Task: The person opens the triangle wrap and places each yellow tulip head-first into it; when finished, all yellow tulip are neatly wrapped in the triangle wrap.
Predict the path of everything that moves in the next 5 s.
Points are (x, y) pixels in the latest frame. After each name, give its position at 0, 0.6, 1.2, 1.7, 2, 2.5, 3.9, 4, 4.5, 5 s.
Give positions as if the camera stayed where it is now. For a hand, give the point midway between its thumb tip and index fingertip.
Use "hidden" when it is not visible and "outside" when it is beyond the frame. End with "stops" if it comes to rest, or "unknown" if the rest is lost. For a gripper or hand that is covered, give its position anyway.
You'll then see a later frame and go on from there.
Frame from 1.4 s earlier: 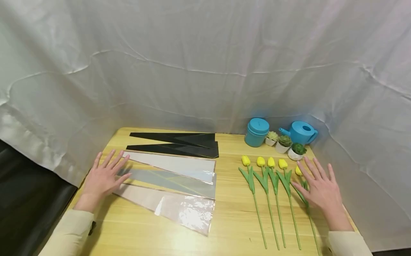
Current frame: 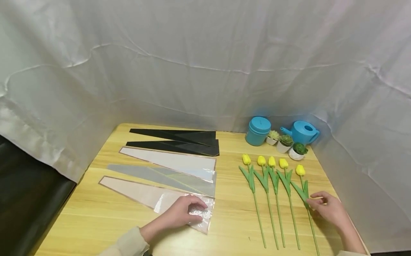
yellow tulip: (308, 208) (307, 206) (308, 206) (308, 206) (303, 204) (302, 203) (306, 200) (306, 198) (308, 189) (294, 181)
left hand: (205, 214) (205, 214) (205, 214) (206, 214) (206, 213) (204, 209) (200, 198) stops
right hand: (309, 197) (306, 205) (306, 205) (306, 205) (303, 203) (302, 202) (306, 198) (308, 196) (309, 187) (295, 178)

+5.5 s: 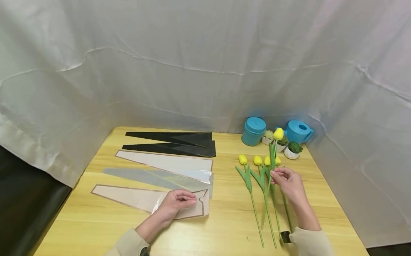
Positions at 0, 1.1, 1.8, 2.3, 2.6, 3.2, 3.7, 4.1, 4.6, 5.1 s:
pale pink triangle flower wrap: (155, 200) (154, 200) (154, 203) (157, 204) (159, 203) (163, 202) (163, 202) (163, 202) (161, 202) (158, 202)
yellow tulip: (272, 174) (252, 173) (235, 181) (225, 186) (222, 186) (215, 189) (212, 189) (211, 190) (212, 193) (212, 195)
left hand: (197, 200) (197, 200) (199, 198) (202, 197) (203, 196) (205, 193) stops
right hand: (273, 171) (256, 168) (239, 177) (228, 183) (225, 184) (218, 187) (215, 191) (213, 192) (216, 197) (240, 182)

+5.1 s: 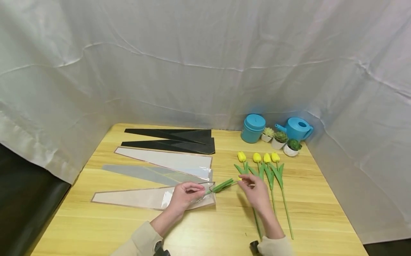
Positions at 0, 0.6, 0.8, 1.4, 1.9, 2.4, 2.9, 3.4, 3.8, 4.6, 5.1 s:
pale pink triangle flower wrap: (157, 198) (157, 198) (157, 198) (158, 198) (159, 197) (160, 197) (161, 196) (161, 195) (161, 194) (162, 192) (162, 190)
yellow tulip: (211, 191) (210, 191) (210, 191) (210, 191) (211, 191) (208, 193) (203, 194) (196, 195) (195, 194) (197, 191) (199, 189)
right hand: (239, 179) (235, 179) (235, 181) (236, 183) (238, 182) (234, 185) (227, 188) (221, 190) (220, 190) (220, 189) (222, 186)

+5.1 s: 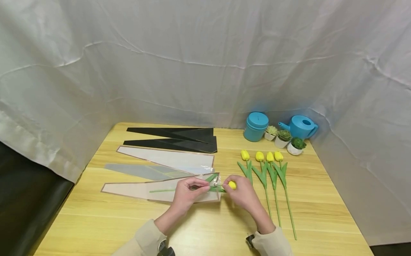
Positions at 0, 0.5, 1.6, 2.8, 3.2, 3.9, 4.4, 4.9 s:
yellow tulip: (201, 188) (198, 188) (198, 190) (196, 188) (194, 188) (185, 190) (182, 191) (180, 191)
right hand: (224, 186) (221, 187) (221, 187) (228, 182) (229, 183) (220, 187) (219, 189) (218, 191)

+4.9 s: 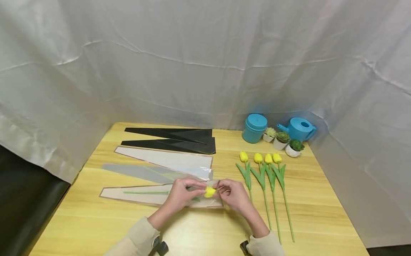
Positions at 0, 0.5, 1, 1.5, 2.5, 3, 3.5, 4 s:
pale pink triangle flower wrap: (163, 195) (162, 195) (162, 197) (161, 197) (161, 198) (169, 203) stops
left hand: (208, 189) (207, 189) (207, 190) (206, 195) (206, 196) (202, 183) (206, 180) (206, 180)
right hand: (216, 193) (214, 193) (218, 190) (219, 190) (218, 193) (237, 184) (277, 178) (287, 183)

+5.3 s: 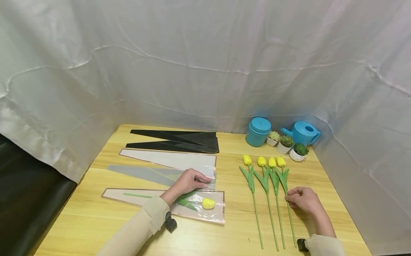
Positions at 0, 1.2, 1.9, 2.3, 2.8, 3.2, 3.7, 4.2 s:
yellow tulip: (287, 197) (287, 197) (287, 197) (287, 196) (287, 196) (288, 196) (290, 185) (284, 175)
left hand: (210, 184) (213, 184) (209, 180) (209, 178) stops
right hand: (288, 196) (288, 196) (288, 196) (289, 195) (288, 197) (290, 194) (290, 184) (284, 174)

